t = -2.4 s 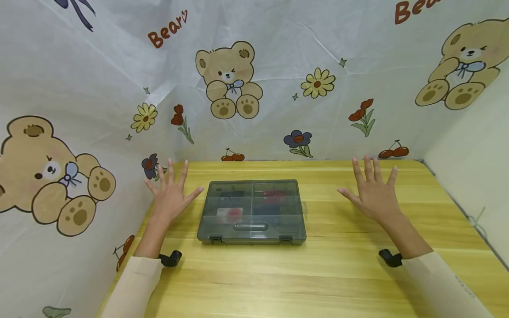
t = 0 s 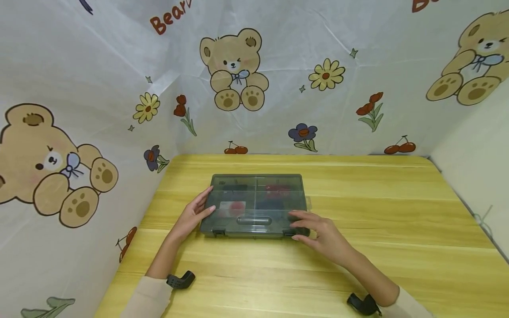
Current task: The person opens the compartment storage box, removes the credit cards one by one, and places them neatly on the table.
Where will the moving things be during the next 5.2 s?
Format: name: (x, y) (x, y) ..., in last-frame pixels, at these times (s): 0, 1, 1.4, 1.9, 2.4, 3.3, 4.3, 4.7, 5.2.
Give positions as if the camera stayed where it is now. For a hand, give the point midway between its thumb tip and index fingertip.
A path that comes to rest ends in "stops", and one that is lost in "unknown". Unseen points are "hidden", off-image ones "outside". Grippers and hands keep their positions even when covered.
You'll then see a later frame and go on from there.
right hand: (296, 234) (293, 238) (292, 239) (294, 242) (294, 242) (293, 245) (276, 242) (262, 240) (253, 238)

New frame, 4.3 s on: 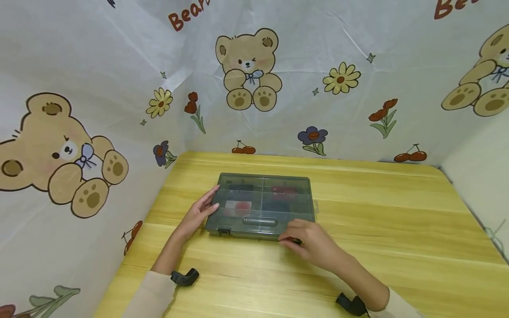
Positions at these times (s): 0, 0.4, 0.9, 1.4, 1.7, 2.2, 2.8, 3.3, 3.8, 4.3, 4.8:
right hand: (283, 245) (270, 241) (260, 239) (248, 238) (237, 237) (227, 233) (225, 234) (227, 234) (229, 234) (229, 240) (226, 242)

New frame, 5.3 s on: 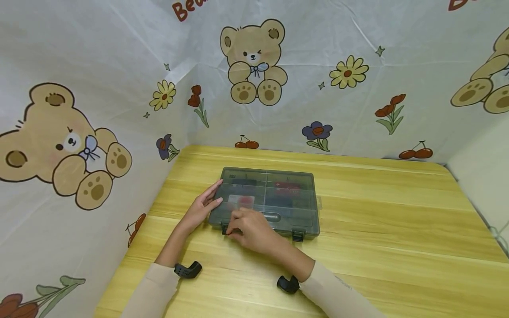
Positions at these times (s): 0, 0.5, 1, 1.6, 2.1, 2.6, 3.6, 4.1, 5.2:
left hand: (224, 190) (224, 190) (223, 190) (224, 191) (223, 190) (222, 193) (213, 199) (212, 196) (210, 179)
right hand: (230, 237) (239, 237) (262, 226) (301, 210) (318, 208) (319, 213) (323, 213) (331, 206) (331, 186)

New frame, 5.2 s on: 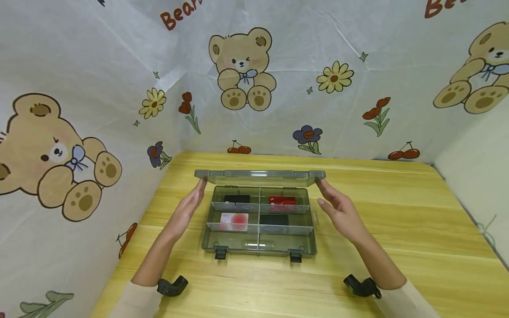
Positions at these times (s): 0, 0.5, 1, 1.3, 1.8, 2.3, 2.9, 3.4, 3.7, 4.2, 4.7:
translucent gray compartment storage box: (259, 212) (260, 207) (260, 203) (260, 203) (260, 202) (260, 201) (261, 202) (261, 202) (260, 203) stops
left hand: (202, 185) (205, 173) (208, 168) (211, 172) (213, 174) (214, 176) (217, 177) (219, 177) (219, 178) (219, 180) (220, 183)
right hand: (322, 188) (320, 176) (319, 170) (319, 170) (316, 176) (314, 177) (312, 177) (311, 176) (311, 177) (310, 179) (311, 182)

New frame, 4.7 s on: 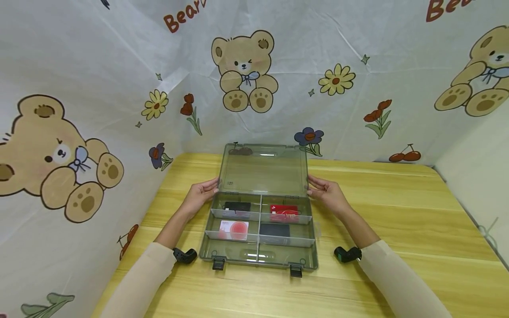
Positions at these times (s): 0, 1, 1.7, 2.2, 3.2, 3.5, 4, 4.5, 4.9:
left hand: (221, 184) (221, 186) (216, 195) (214, 201) (215, 208) stops
right hand: (312, 184) (312, 188) (317, 191) (320, 194) (316, 192) (311, 191) (303, 196) (301, 200) (301, 200)

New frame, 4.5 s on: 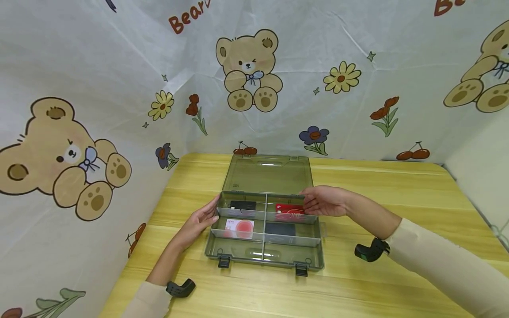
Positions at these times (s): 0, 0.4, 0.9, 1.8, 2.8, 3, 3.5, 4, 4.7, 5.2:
red VIP card: (290, 212) (289, 212) (283, 211) (281, 211) (280, 209) (280, 209) (280, 209) (280, 207) (284, 202) (290, 197)
right hand: (306, 199) (306, 199) (301, 199) (299, 199) (298, 200) (296, 201) (292, 203) (292, 203) (298, 194) (306, 191)

